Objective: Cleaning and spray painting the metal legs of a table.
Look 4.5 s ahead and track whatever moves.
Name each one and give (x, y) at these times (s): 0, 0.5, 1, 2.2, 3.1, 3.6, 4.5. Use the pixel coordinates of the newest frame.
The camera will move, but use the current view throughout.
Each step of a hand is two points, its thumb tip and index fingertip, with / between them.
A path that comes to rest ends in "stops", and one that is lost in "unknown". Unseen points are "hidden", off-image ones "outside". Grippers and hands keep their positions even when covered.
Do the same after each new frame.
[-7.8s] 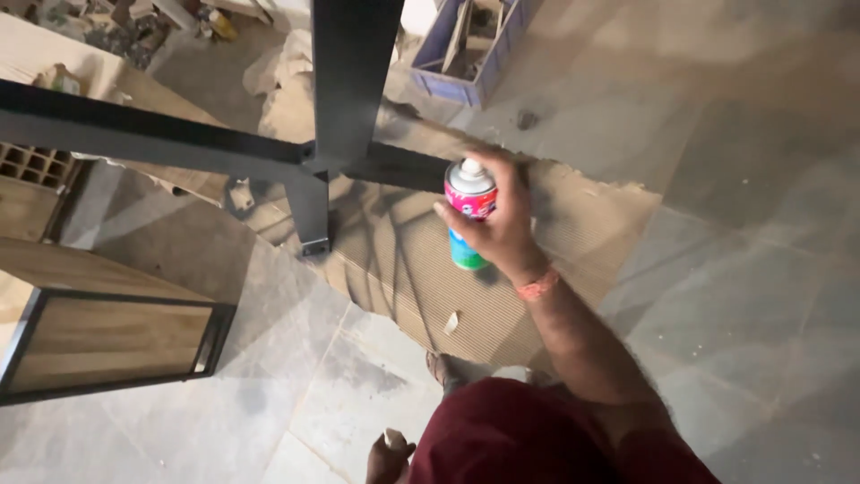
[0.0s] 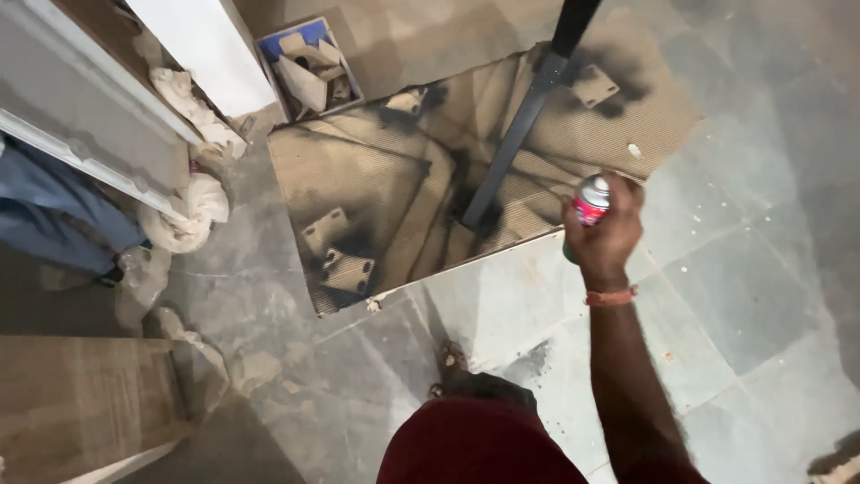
pink, blue and green spray paint can: (587, 212) (515, 225) (475, 268) (511, 341) (483, 327) (483, 314) (475, 326)
small crumpled white rag: hidden hidden (243, 396) (485, 82) (505, 147) (558, 104) (427, 262)
right hand: (566, 199)/(603, 174) (502, 223)/(523, 196) (459, 271)/(484, 246) (503, 322)/(547, 314) (476, 310)/(518, 304) (474, 299)/(516, 290) (469, 306)/(514, 304)

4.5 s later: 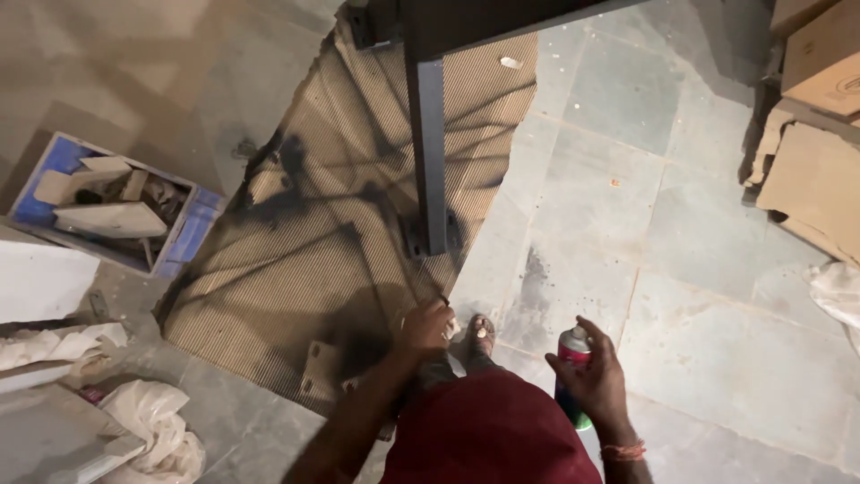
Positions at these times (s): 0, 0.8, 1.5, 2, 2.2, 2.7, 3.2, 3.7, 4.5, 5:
pink, blue and green spray paint can: (574, 372) (682, 421) outside outside outside outside outside outside outside outside
small crumpled white rag: (445, 327) (542, 436) outside outside outside outside outside outside outside outside
left hand: (444, 331)/(447, 321) (565, 438)/(576, 396) outside outside outside outside outside outside outside outside
right hand: (549, 358)/(582, 318) (739, 419)/(713, 329) outside/(840, 438) outside/(774, 466) outside/(756, 468) outside outside outside outside outside

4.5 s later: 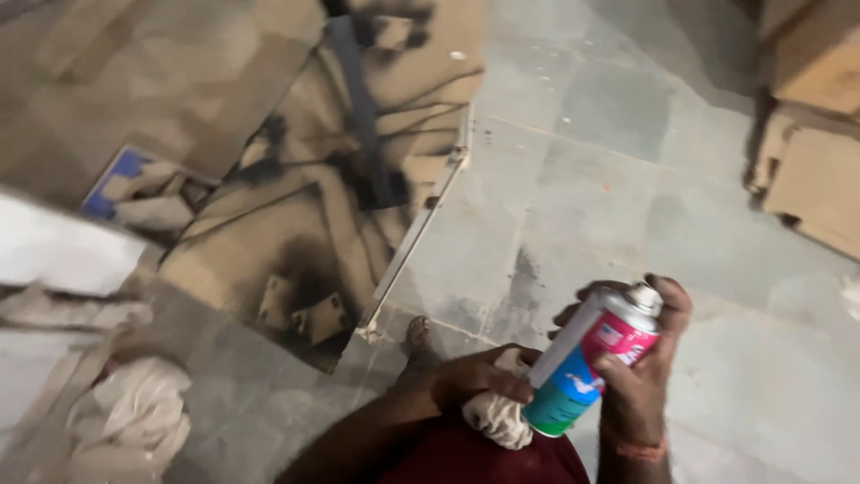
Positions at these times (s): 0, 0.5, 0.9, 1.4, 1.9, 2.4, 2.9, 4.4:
pink, blue and green spray paint can: (591, 360) (577, 347) (629, 310) (582, 283) (447, 190) (401, 167) (415, 159) (368, 140)
small crumpled white rag: (500, 406) (495, 400) (517, 404) (484, 399) (345, 334) (289, 319) (293, 311) (300, 303)
left hand: (529, 392)/(554, 367) (521, 385)/(552, 373) (521, 403)/(550, 392) (495, 426)/(503, 395) (363, 326)/(352, 306) (302, 310)/(296, 303) (303, 299)/(297, 296) (311, 294)/(302, 289)
right hand: (589, 356)/(644, 281) (576, 338)/(622, 257) (650, 286)/(689, 240) (581, 257)/(629, 219) (426, 186)/(458, 142) (385, 168)/(402, 122) (402, 158)/(427, 113) (361, 148)/(355, 109)

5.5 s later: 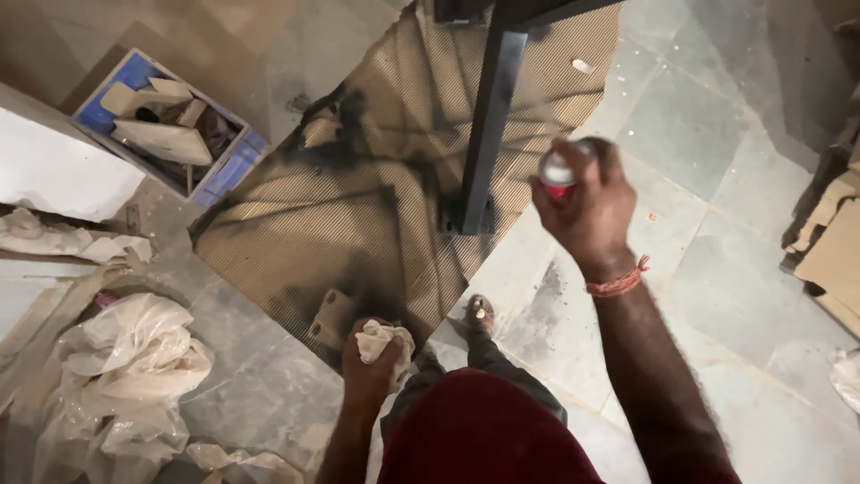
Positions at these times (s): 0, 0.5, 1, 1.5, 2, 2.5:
pink, blue and green spray paint can: (560, 177) (525, 228) (560, 168) (513, 265) (519, 247) (538, 234)
right hand: (530, 183)/(557, 146) (517, 225)/(522, 194) (530, 165)/(569, 131) (503, 274)/(505, 239) (506, 250)/(518, 218) (509, 231)/(536, 203)

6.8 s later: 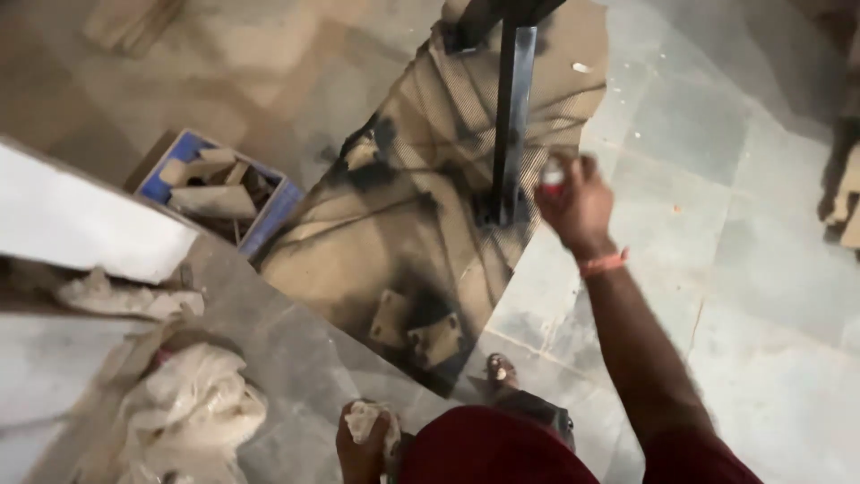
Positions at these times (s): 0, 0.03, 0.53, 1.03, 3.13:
pink, blue and green spray paint can: (552, 180) (546, 200) (474, 325) (279, 200) outside
small crumpled white rag: (371, 425) (366, 426) (196, 402) (170, 331) (286, 35)
left hand: (376, 409)/(365, 400) (376, 409)/(365, 400) (264, 374)/(250, 361) (186, 321)/(176, 308) (284, 45)/(285, 43)
right hand: (540, 190)/(554, 155) (537, 204)/(546, 169) (462, 301)/(496, 274) (276, 185)/(289, 161) outside

